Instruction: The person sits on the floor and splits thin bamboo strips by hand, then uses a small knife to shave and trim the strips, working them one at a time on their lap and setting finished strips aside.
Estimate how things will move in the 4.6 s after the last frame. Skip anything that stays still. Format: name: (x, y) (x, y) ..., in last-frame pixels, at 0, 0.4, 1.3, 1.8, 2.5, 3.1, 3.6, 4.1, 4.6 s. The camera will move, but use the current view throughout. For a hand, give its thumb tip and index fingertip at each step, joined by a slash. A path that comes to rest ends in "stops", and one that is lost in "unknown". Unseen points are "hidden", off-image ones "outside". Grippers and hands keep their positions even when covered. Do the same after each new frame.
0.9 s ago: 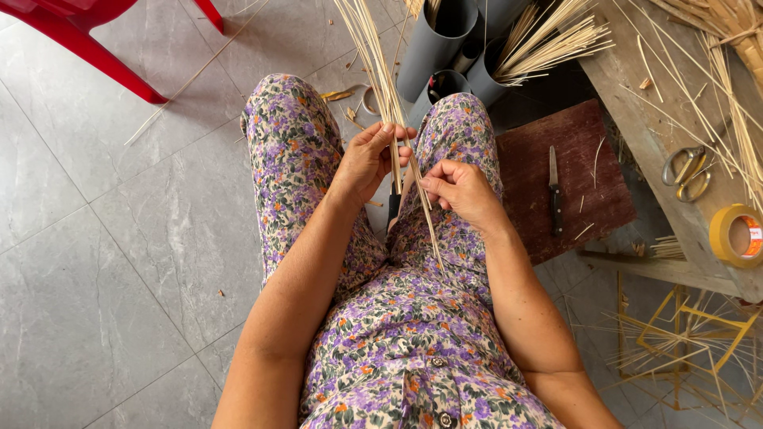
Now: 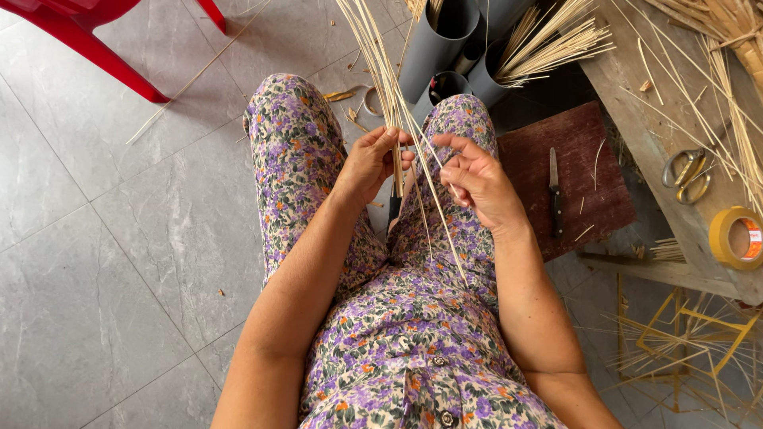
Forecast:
bundle of thin bamboo strips: (391, 101) (393, 102) (398, 106) stops
left hand: (393, 128)/(404, 139) (394, 131)/(407, 142) (396, 136)/(407, 147) (403, 140)/(414, 153) (405, 140)/(415, 153) (405, 139)/(413, 151) stops
right hand: (444, 174)/(435, 155) (422, 180)/(414, 169) (400, 174)/(407, 168) (397, 177)/(407, 174) (399, 180)/(406, 174) (397, 178)/(406, 166) (414, 166)/(424, 165) (434, 175)/(429, 180) (440, 171)/(439, 178)

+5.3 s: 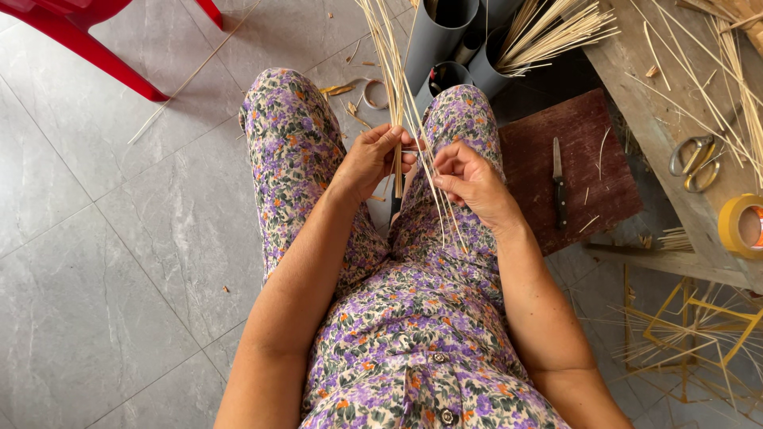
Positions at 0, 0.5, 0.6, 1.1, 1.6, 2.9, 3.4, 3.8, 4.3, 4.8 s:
right hand: (435, 180)/(438, 168) (436, 181)/(430, 186) (431, 185)/(430, 187) (417, 174)/(419, 176) (410, 167)/(417, 170) (415, 168)/(418, 173) (419, 166)/(421, 170) (418, 159)/(425, 162) (419, 166)/(424, 169) (421, 168)/(423, 171)

